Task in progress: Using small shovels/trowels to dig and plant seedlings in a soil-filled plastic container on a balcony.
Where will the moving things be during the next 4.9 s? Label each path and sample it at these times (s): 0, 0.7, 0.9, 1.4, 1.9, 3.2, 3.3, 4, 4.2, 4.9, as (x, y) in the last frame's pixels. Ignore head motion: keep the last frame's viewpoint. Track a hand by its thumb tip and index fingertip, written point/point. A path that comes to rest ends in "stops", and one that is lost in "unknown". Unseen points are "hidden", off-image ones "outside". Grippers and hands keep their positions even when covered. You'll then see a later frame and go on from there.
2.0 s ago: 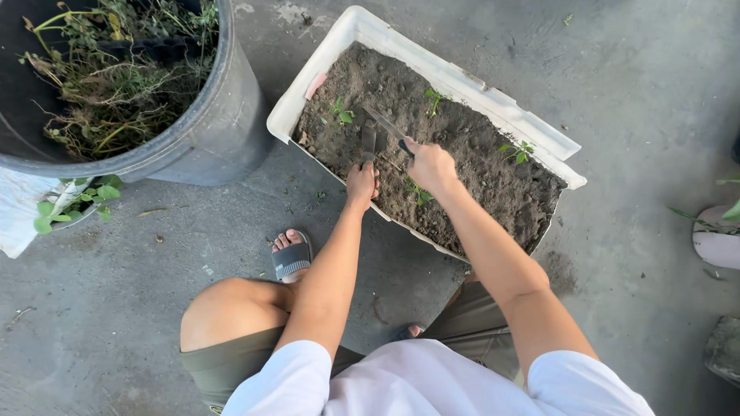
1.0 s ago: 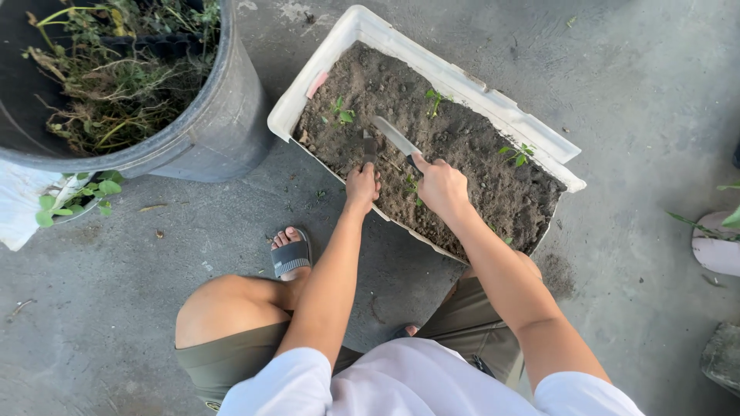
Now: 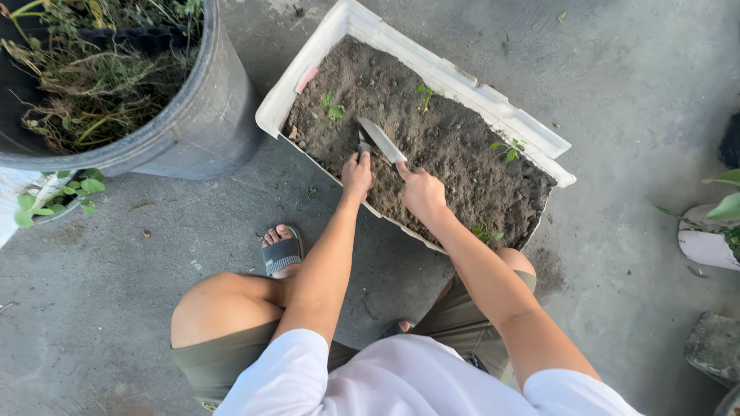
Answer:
large knife with black handle: (386, 146) (412, 128) (413, 131) (407, 137) (393, 172) (371, 162) (368, 161) (384, 138) (381, 153) (375, 131)
small metal trowel: (363, 142) (354, 160) (365, 163) (346, 141) (353, 151) (346, 155) (346, 153) (355, 150) (359, 149) (356, 160)
left hand: (366, 151)/(371, 160) (353, 173)/(356, 181) (365, 174)/(361, 181) (346, 155)/(340, 162) (354, 160)/(345, 166) (350, 161)/(354, 173) (351, 161)/(355, 170) (357, 159)/(361, 166) (363, 155)/(365, 164) (355, 172)/(360, 179)
right hand: (406, 190)/(401, 159) (433, 162)/(425, 132) (434, 167)/(427, 140) (432, 165)/(429, 142) (427, 196)/(413, 175) (387, 209)/(380, 179) (382, 208)/(376, 178) (396, 183)/(396, 152) (393, 202)/(391, 172) (406, 165)/(390, 140)

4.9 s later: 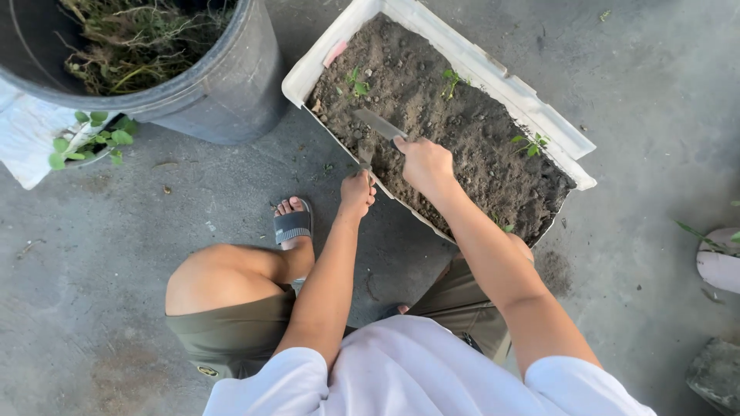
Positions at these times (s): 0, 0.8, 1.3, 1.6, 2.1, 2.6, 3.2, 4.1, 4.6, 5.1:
large knife with black handle: (384, 128) (387, 158) (363, 128) (373, 140) (391, 141) (357, 126) (374, 145) (399, 148) (405, 149) (401, 166)
small metal trowel: (365, 157) (368, 155) (362, 154) (359, 157) (362, 150) (357, 150) (358, 158) (356, 152) (359, 138) (352, 145)
left hand: (365, 169)/(370, 176) (370, 159)/(375, 171) (364, 166)/(371, 170) (360, 161)/(365, 165) (366, 158)/(372, 164) (365, 162)/(373, 170) (364, 166)/(369, 169) (359, 164)/(364, 168) (356, 152)/(348, 155) (346, 156)/(339, 162)
right hand: (415, 163)/(398, 137) (406, 205)/(398, 176) (397, 163)/(376, 139) (405, 177)/(387, 151) (423, 180)/(405, 152) (389, 151)/(369, 134) (409, 180)/(388, 155) (440, 186)/(419, 162) (441, 189)/(419, 163) (442, 195)/(414, 175)

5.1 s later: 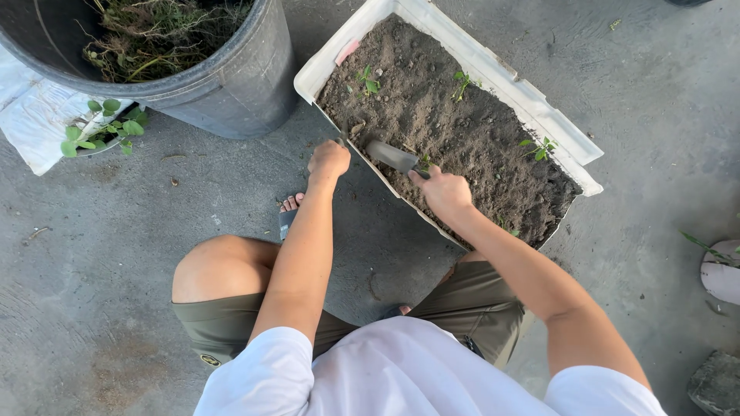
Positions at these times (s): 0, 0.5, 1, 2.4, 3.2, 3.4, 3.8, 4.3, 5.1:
large knife with black handle: (398, 159) (424, 134) (469, 154) (424, 141) (361, 102) (351, 110) (348, 115) (366, 114) (393, 104)
small metal trowel: (349, 135) (358, 139) (376, 156) (351, 137) (331, 121) (333, 121) (332, 117) (333, 112) (346, 137)
left hand: (342, 146)/(334, 152) (354, 151)/(350, 159) (377, 166)/(369, 165) (355, 143)/(346, 143) (334, 128)/(326, 131) (336, 124)/(333, 130) (336, 122)/(340, 131) (335, 120)/(332, 127) (347, 151)/(345, 161)
right hand: (438, 191)/(411, 170) (466, 158)/(439, 141) (410, 136)/(401, 122) (448, 163)/(442, 133) (370, 135)/(374, 120) (365, 142)/(366, 125) (362, 147)/(361, 131) (386, 146)/(379, 126) (436, 136)/(408, 120)

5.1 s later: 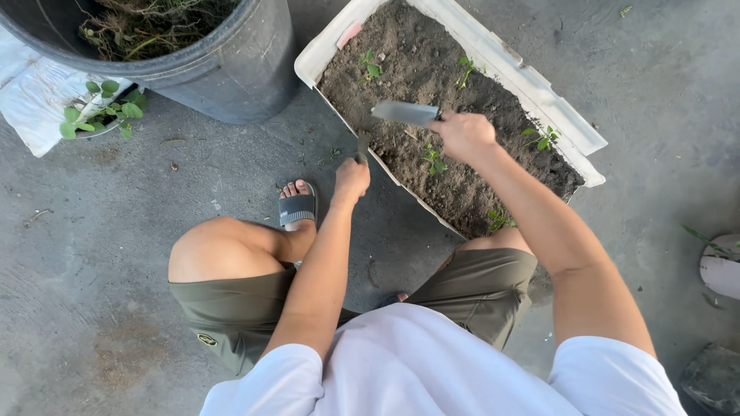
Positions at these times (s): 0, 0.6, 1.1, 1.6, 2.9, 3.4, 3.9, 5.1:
large knife with black handle: (412, 113) (394, 121) (429, 123) (440, 133) (431, 183) (430, 179) (433, 181) (443, 203)
small metal trowel: (362, 146) (358, 143) (377, 145) (378, 162) (394, 184) (404, 171) (417, 172) (403, 186)
left hand: (364, 160)/(361, 169) (359, 159)/(350, 160) (370, 162)/(363, 159) (374, 170)/(365, 168) (381, 195)/(378, 206) (402, 178)/(401, 187) (415, 180)/(411, 192) (393, 197)/(383, 199)
right hand: (455, 145)/(426, 129) (437, 143)/(411, 128) (463, 151)/(446, 136) (473, 163)/(455, 144) (438, 219)/(440, 200) (420, 217)/(426, 198) (423, 219)/(426, 202) (432, 238)/(438, 220)

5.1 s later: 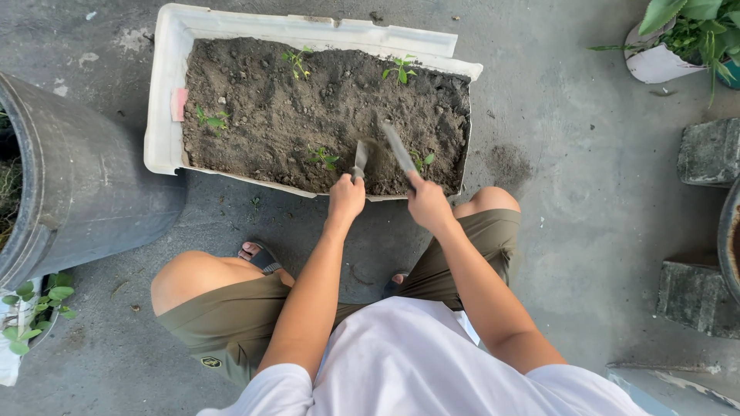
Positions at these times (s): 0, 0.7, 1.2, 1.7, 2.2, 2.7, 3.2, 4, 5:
large knife with black handle: (401, 155) (386, 156) (386, 146) (377, 149) (411, 149) (391, 164) (405, 163) (435, 129) (454, 108)
small metal trowel: (361, 161) (371, 155) (356, 154) (356, 150) (369, 157) (375, 161) (371, 141) (363, 124) (387, 137)
left hand: (357, 176)/(353, 183) (373, 163)/(376, 168) (359, 168)/(361, 171) (360, 155)/(366, 163) (366, 171)/(364, 179) (377, 170)/(380, 178) (369, 155)/(369, 164) (364, 143)/(356, 148) (383, 149)/(378, 158)
right hand: (409, 192)/(407, 172) (392, 188)/(391, 170) (398, 181)/(393, 163) (386, 182)/(381, 166) (406, 185)/(414, 167) (392, 200)/(394, 183) (418, 198)/(412, 180) (467, 154)/(445, 142) (473, 134)/(464, 119)

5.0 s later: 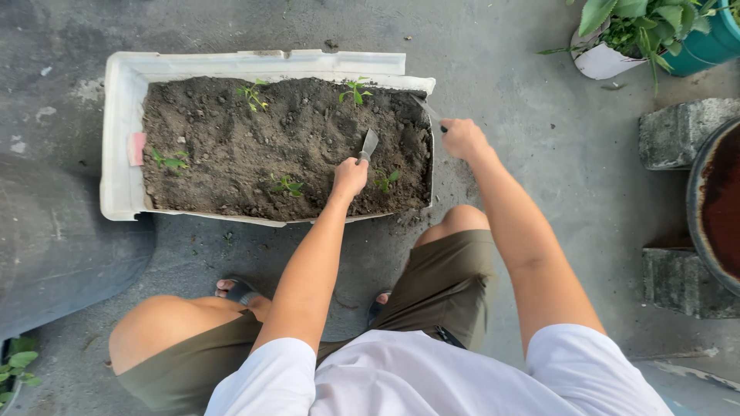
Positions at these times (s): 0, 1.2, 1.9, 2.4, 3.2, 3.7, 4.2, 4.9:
large knife with black handle: (430, 112) (394, 131) (391, 157) (406, 131) (393, 130) (383, 145) (398, 140) (369, 155)
small metal trowel: (368, 147) (365, 154) (370, 150) (366, 146) (367, 149) (366, 147) (360, 159) (354, 155)
right hand: (451, 135)/(441, 122) (419, 145)/(420, 134) (400, 191)/(397, 175) (422, 159)/(410, 141) (413, 155)/(401, 138) (395, 179)/(392, 163) (415, 173)/(404, 155) (380, 185)/(379, 174)

